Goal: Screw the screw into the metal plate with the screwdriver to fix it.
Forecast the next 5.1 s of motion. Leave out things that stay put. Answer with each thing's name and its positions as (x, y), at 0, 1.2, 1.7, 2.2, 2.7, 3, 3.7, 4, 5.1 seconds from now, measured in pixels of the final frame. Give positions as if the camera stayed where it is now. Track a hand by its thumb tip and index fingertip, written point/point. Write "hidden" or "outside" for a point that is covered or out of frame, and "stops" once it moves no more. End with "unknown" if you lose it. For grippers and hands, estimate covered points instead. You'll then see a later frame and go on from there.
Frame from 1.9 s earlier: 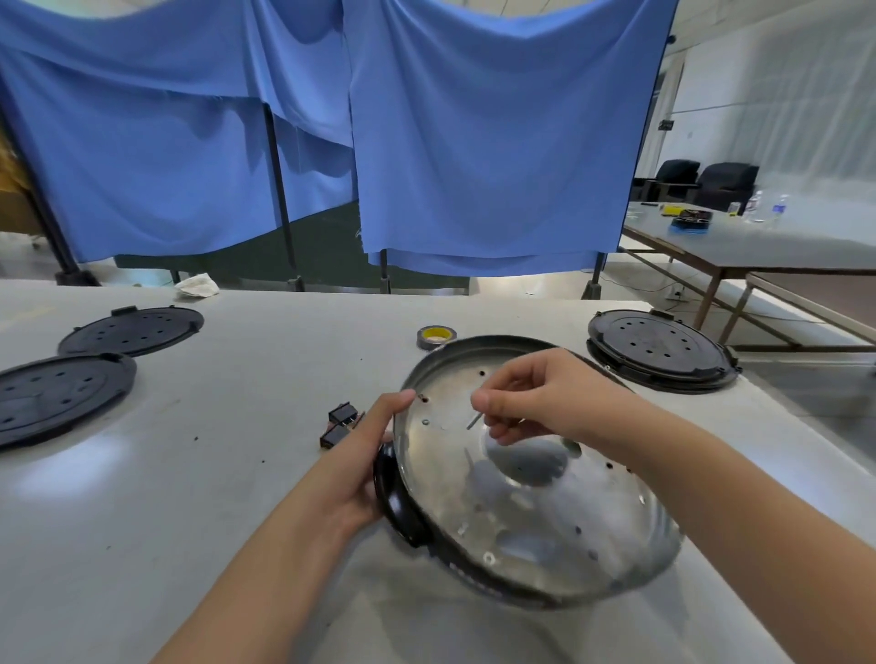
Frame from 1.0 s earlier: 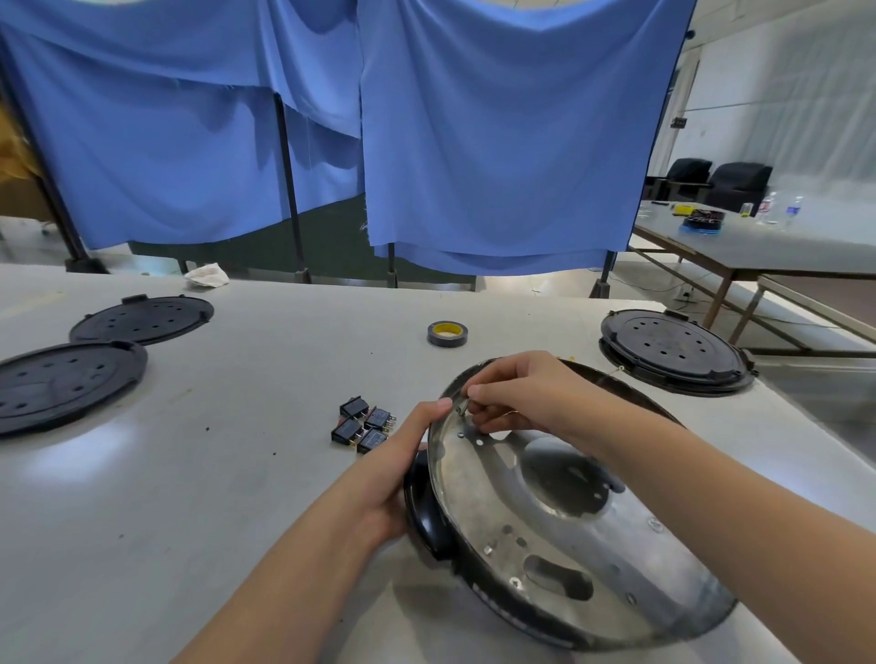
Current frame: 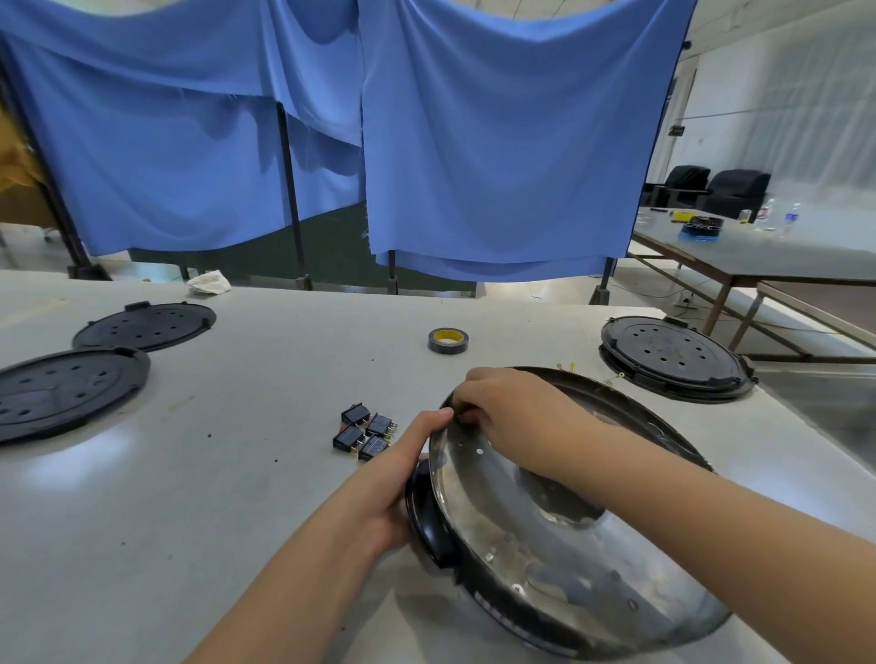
round metal plate with black plastic ring: (564, 512) (567, 509) (505, 489) (509, 492) (547, 505) (551, 506) (556, 507) (563, 510) (565, 507)
small metal screw: hidden (463, 420) (422, 407) (428, 408) (454, 417) (459, 420) stops
green and yellow screwdriver: hidden hidden (671, 479) (634, 396) (595, 298) (532, 312) (519, 318) (484, 310) (489, 312)
left hand: (463, 417)/(481, 450) (462, 421)/(472, 452) (414, 400)/(428, 432) (422, 402)/(433, 427) (450, 414)/(467, 443) (457, 414)/(475, 447) (454, 415)/(466, 457) (457, 416)/(469, 457) (459, 425)/(470, 465)
right hand: (472, 406)/(449, 406) (512, 411)/(469, 382) (635, 465)/(629, 455) (648, 409)/(648, 404) (587, 273)/(582, 272) (541, 292)/(533, 274) (529, 298)/(519, 278) (464, 297)/(493, 272) (469, 222)/(499, 232)

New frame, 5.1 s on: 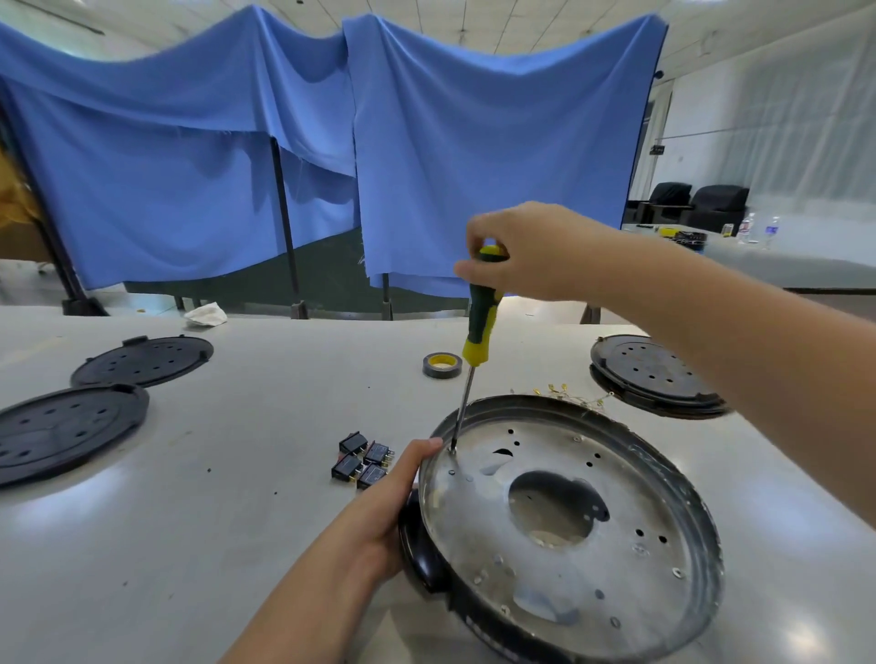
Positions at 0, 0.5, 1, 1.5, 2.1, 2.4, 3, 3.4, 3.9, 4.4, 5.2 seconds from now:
green and yellow screwdriver: (478, 342) (467, 345) (466, 341) (452, 348) (459, 348) (464, 347) (465, 350) (465, 351) (470, 350) (454, 349) (467, 352)
right hand: (456, 260)/(484, 268) (437, 267)/(481, 279) (454, 268)/(456, 276) (425, 274)/(429, 282) (416, 262)/(484, 271) (428, 266)/(443, 271) (420, 265)/(500, 265) (421, 269)/(488, 274) (430, 262)/(489, 274) (437, 255)/(456, 283) (458, 264)/(456, 278)

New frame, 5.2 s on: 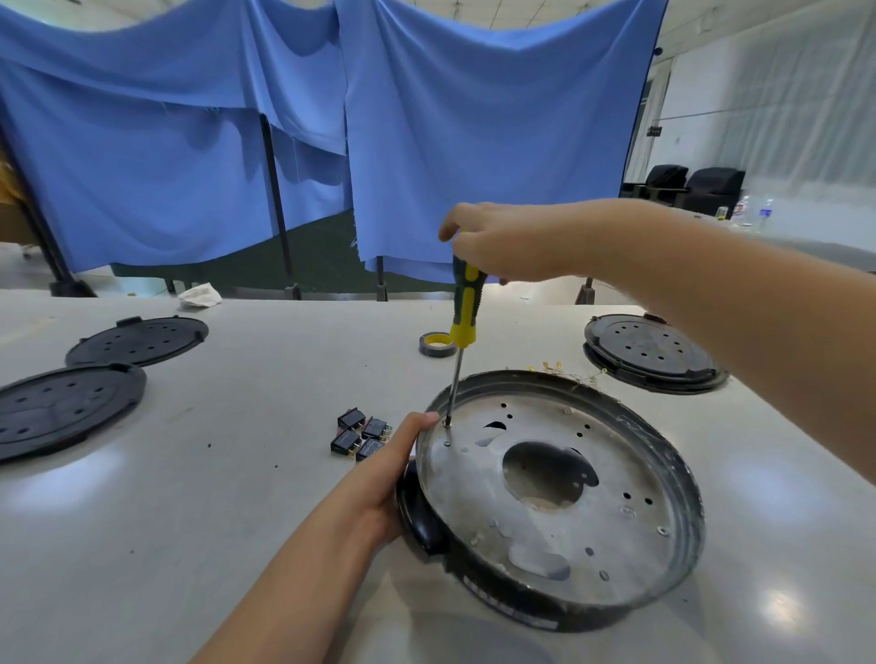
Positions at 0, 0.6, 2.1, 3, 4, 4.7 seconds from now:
right hand: (456, 237)/(453, 252) (431, 260)/(489, 258) (439, 246)/(422, 232) (427, 241)/(431, 252) (444, 246)/(495, 255) (415, 263)/(450, 255)

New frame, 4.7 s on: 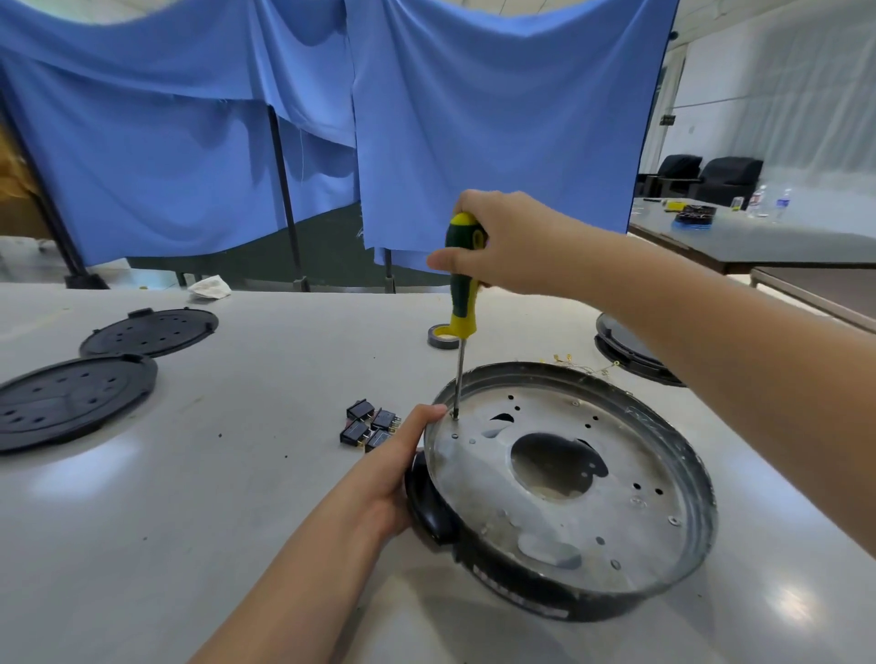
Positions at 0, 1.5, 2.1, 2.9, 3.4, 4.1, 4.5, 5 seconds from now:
round metal plate with black plastic ring: (561, 487) (559, 492) (558, 486) (557, 476) (558, 484) (518, 443) (507, 440) (504, 442)
small metal screw: (454, 418) (458, 416) (456, 416) (453, 415) (455, 415) (423, 381) stops
green and yellow screwdriver: (463, 314) (465, 318) (472, 313) (471, 312) (485, 313) (607, 293) (685, 380) (698, 429)
left hand: (457, 415)/(465, 448) (460, 415)/(470, 445) (456, 410)/(467, 440) (456, 407)/(470, 433) (451, 406)/(468, 434) (418, 384)/(444, 393) (413, 387)/(437, 399) (406, 385)/(428, 403)
right hand: (426, 252)/(461, 244) (438, 228)/(455, 247) (466, 239)/(458, 240) (471, 236)/(454, 238) (459, 227)/(509, 236) (643, 284)/(640, 294) (693, 401)/(689, 394) (695, 442)/(714, 441)

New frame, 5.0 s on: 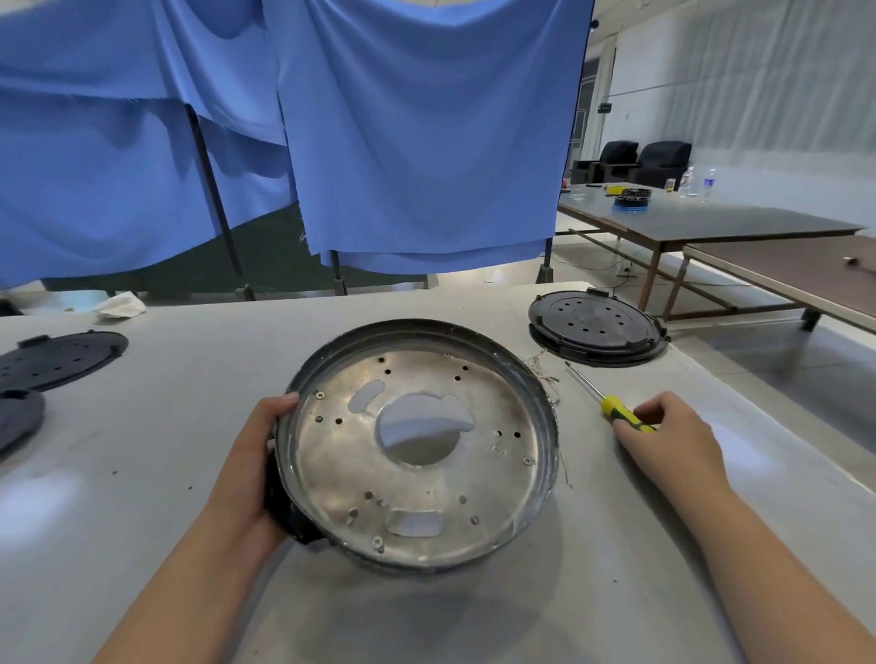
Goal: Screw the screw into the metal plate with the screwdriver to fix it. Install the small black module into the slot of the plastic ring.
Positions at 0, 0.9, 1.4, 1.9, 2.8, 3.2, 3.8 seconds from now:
round metal plate with black plastic ring: (416, 446) (407, 389) (390, 360) (406, 393) (419, 395) (425, 433) (422, 450)
small metal screw: (319, 396) (286, 375) hidden hidden hidden hidden hidden
green and yellow screwdriver: (616, 409) hidden hidden (561, 408) stops
left hand: (304, 398)/(331, 414) (281, 383)/(322, 387) (271, 366)/(331, 382) (335, 419)/(361, 401) (368, 441)/(378, 405) (304, 380)/(361, 418) (326, 402)/(356, 414)
right hand: (616, 422)/(633, 419) (526, 343)/(484, 350) (414, 452)/(413, 329) (391, 532)/(391, 407) (503, 414)/(497, 395) (522, 418)/(510, 364) (505, 385)/(468, 338)

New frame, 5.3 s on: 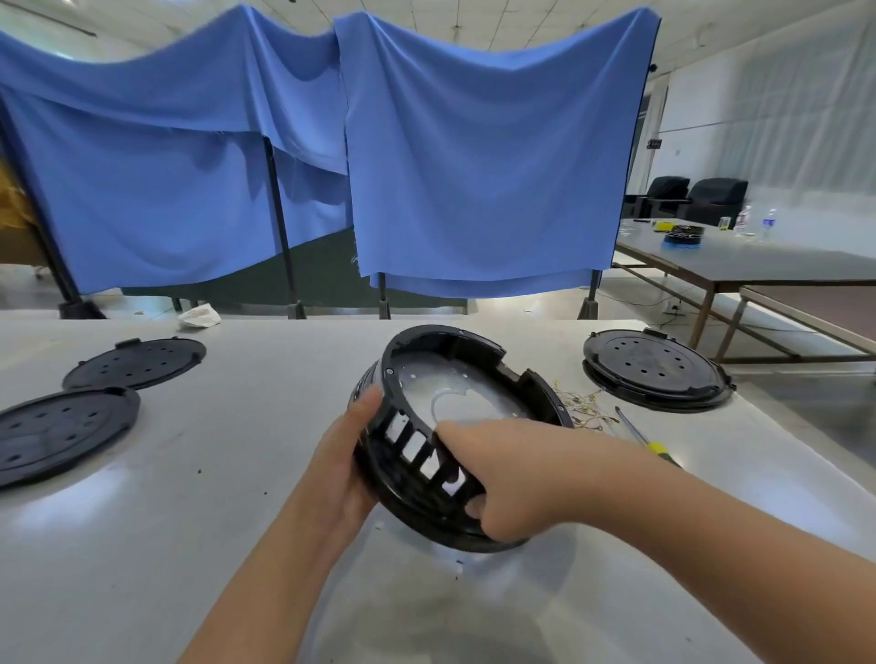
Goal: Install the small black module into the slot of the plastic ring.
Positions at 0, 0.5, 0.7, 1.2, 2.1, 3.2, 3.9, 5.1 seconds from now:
round metal plate with black plastic ring: (461, 431) (489, 455) (508, 462) (503, 466) (498, 479) (496, 486) (511, 493) (508, 495)
small black module with red switch: hidden hidden hidden (349, 464) (409, 425) (521, 451) (514, 493) (482, 459)
left hand: (388, 388)/(420, 390) (431, 445)/(427, 434) (434, 460)/(446, 442) (373, 464)/(351, 445) (421, 436)/(410, 396) (505, 555)/(443, 515) (543, 537)/(489, 521) (463, 534)/(475, 509)
right hand: (468, 493)/(455, 464) (520, 503)/(501, 484) (538, 507)/(518, 501) (479, 516)/(508, 508) (464, 502)/(467, 489) (522, 460)/(505, 436) (528, 501)/(510, 490) (493, 454)/(489, 452)

